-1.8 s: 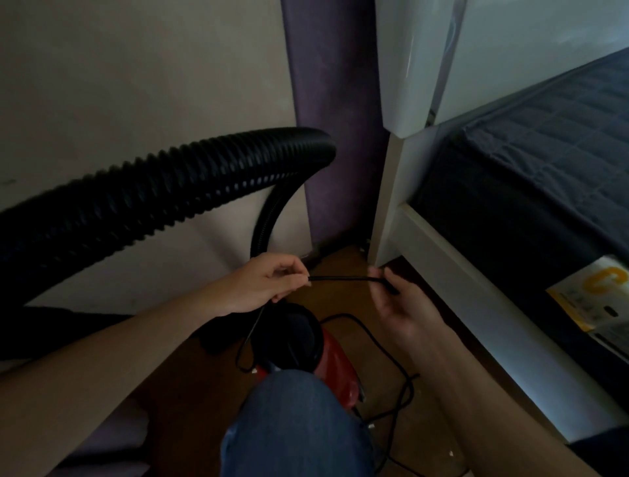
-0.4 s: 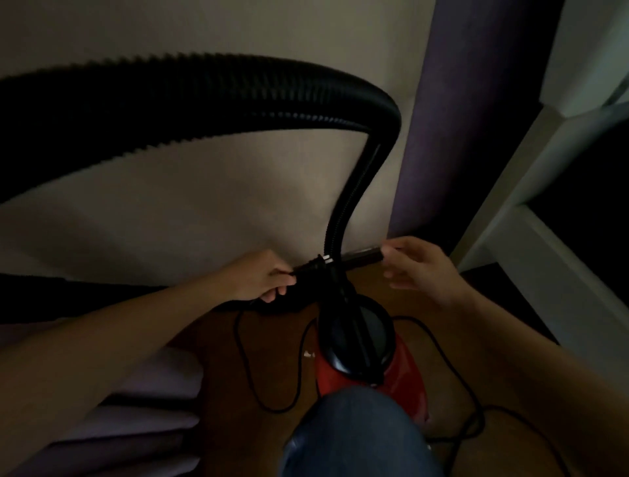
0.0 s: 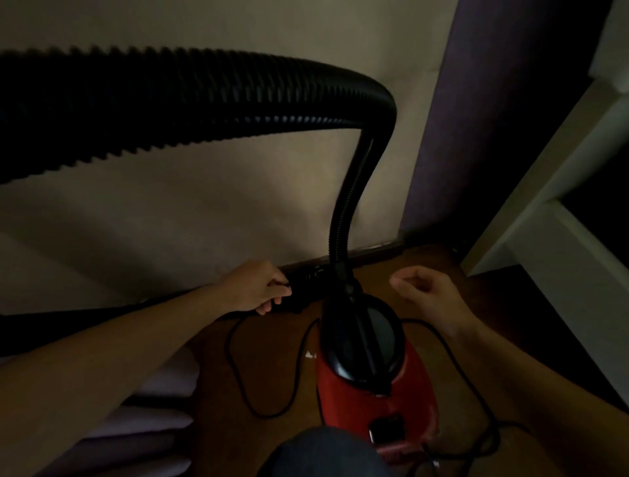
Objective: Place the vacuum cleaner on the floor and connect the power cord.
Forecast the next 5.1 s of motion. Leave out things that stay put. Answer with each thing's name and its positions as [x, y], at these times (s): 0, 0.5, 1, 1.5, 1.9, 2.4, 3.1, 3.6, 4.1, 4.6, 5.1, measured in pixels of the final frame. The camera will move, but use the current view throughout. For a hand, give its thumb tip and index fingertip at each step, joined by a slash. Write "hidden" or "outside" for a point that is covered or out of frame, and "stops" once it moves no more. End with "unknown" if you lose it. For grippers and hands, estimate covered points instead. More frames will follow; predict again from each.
black power cord with plug: [311, 275] [324, 263] [382, 235] [469, 194] outside hidden outside outside outside outside outside
left hand: [289, 289]/[284, 299] [314, 270]/[316, 278] [323, 265]/[330, 266] [386, 286]/[365, 281] [480, 95]/[497, 7] outside outside outside outside outside outside
right hand: [392, 284]/[392, 282] [365, 268]/[365, 248] [341, 267]/[334, 254] [453, 198]/[464, 176] outside unknown

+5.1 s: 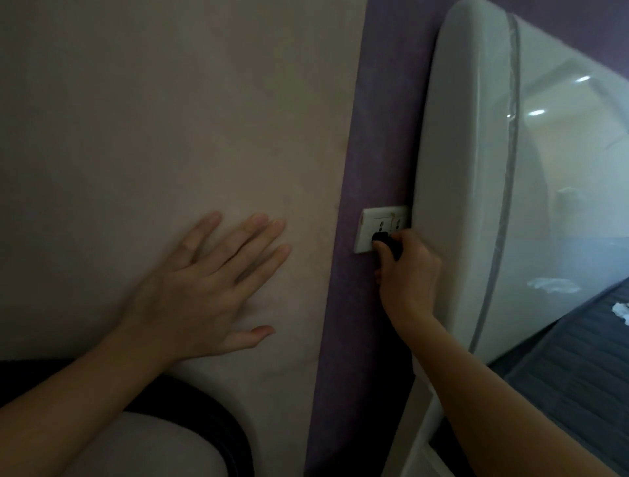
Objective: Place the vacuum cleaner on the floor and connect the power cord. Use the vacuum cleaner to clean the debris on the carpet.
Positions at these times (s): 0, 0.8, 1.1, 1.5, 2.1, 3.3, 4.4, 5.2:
left hand: [270, 310]/[275, 234] [219, 407]/[207, 322] outside/[110, 411] unknown
right hand: [380, 243]/[386, 248] [313, 381]/[322, 301] [258, 462]/[262, 374] outside/[164, 443] unknown

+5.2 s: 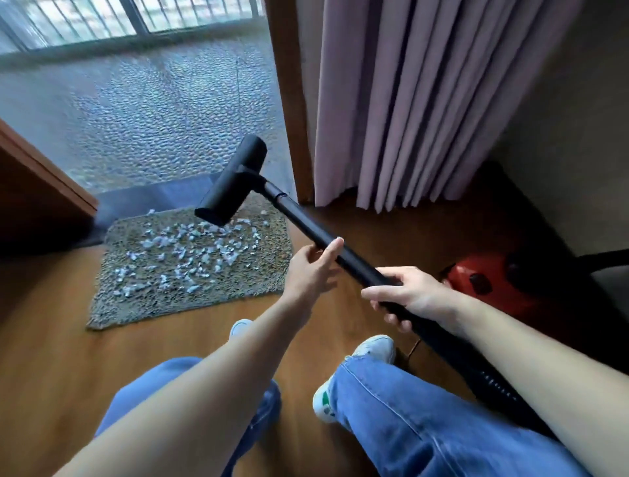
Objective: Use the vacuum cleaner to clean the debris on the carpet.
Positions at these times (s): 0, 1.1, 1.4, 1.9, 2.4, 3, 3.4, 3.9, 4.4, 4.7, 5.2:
black vacuum wand with nozzle and hose: [319, 236] [224, 268] [260, 303] [261, 305] [256, 304] [271, 308] [304, 286] [353, 289] [353, 286] [353, 284] [330, 287]
left hand: [338, 245]/[335, 251] [250, 278]/[249, 281] [278, 316]/[276, 323] [282, 320]/[278, 324] [277, 311]/[267, 312] [291, 335]/[285, 329] [323, 316]/[316, 307] [361, 331]/[363, 314] [359, 326]/[360, 318] [360, 323]/[363, 312] [340, 327]/[339, 321]
right hand: [359, 295]/[361, 291] [235, 353]/[231, 325] [257, 381]/[253, 362] [260, 376]/[260, 358] [259, 376]/[263, 360] [277, 371]/[281, 368] [333, 319]/[332, 332] [461, 316]/[471, 286] [460, 313]/[482, 281] [454, 314]/[481, 281] [408, 296]/[430, 269]

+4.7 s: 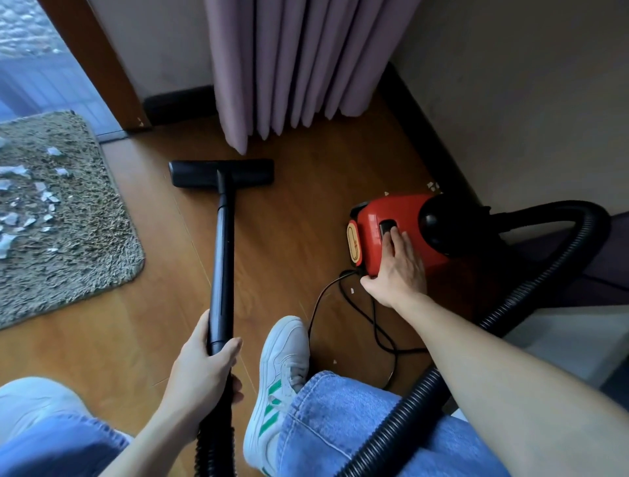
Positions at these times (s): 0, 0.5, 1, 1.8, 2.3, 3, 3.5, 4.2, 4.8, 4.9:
black vacuum wand with nozzle and hose: [223, 270] [172, 295] outside outside outside outside outside outside outside outside
left hand: [238, 341]/[240, 323] [201, 369]/[197, 360] [57, 454]/[31, 462] [20, 414]/outside outside outside outside outside outside outside
right hand: [362, 275]/[391, 230] [307, 281]/[333, 232] outside outside outside outside outside outside outside outside

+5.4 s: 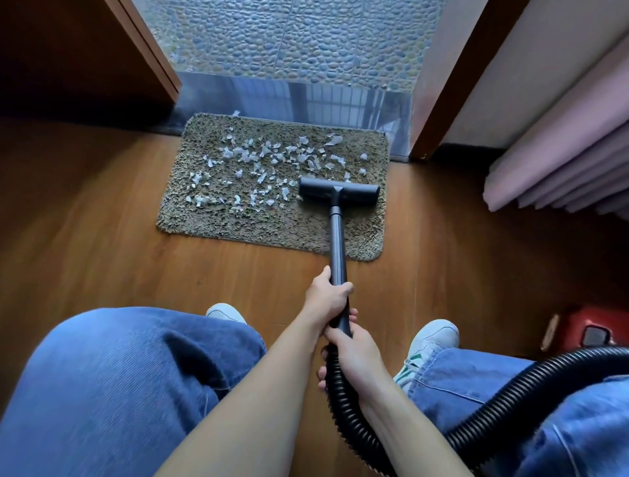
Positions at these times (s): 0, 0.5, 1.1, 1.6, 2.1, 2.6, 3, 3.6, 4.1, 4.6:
black vacuum wand with nozzle and hose: [338, 256] [342, 252] [337, 300] [338, 236] [346, 215] [317, 276] [295, 279] [301, 209] [303, 184] [296, 237]
left hand: [349, 288]/[332, 271] [352, 285]/[341, 271] [351, 328]/[347, 324] [349, 268]/[345, 263] [352, 244]/[347, 239] [331, 305]/[327, 302] [310, 307]/[308, 304] [312, 234]/[309, 233] [314, 206]/[309, 205] [310, 273]/[307, 269]
right hand: [323, 330]/[320, 333] [322, 352]/[330, 331] [327, 410]/[327, 401] [322, 318]/[323, 319] [324, 285]/[325, 287] [309, 375]/[310, 370] [288, 378]/[289, 374] [290, 279]/[290, 281] [287, 239]/[291, 243] [289, 332]/[290, 330]

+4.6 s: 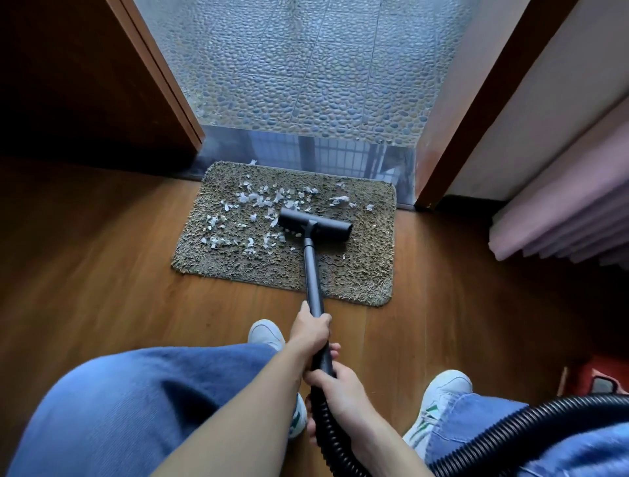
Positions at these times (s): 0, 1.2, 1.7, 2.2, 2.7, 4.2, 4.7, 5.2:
black vacuum wand with nozzle and hose: [313, 285] [351, 243] [336, 285] [345, 293] [362, 248] [336, 359] [342, 314] [343, 256]
left hand: [324, 320]/[321, 315] [356, 269]/[347, 263] [343, 316]/[331, 306] [349, 325]/[335, 308] [363, 273]/[356, 269] [344, 387]/[327, 365] [351, 345]/[333, 325] [354, 285]/[339, 275]
right hand: [306, 383]/[306, 381] [337, 308]/[338, 312] [325, 380]/[326, 384] [330, 390]/[328, 397] [343, 312]/[342, 317] outside [334, 413]/[330, 422] [339, 331]/[337, 337]

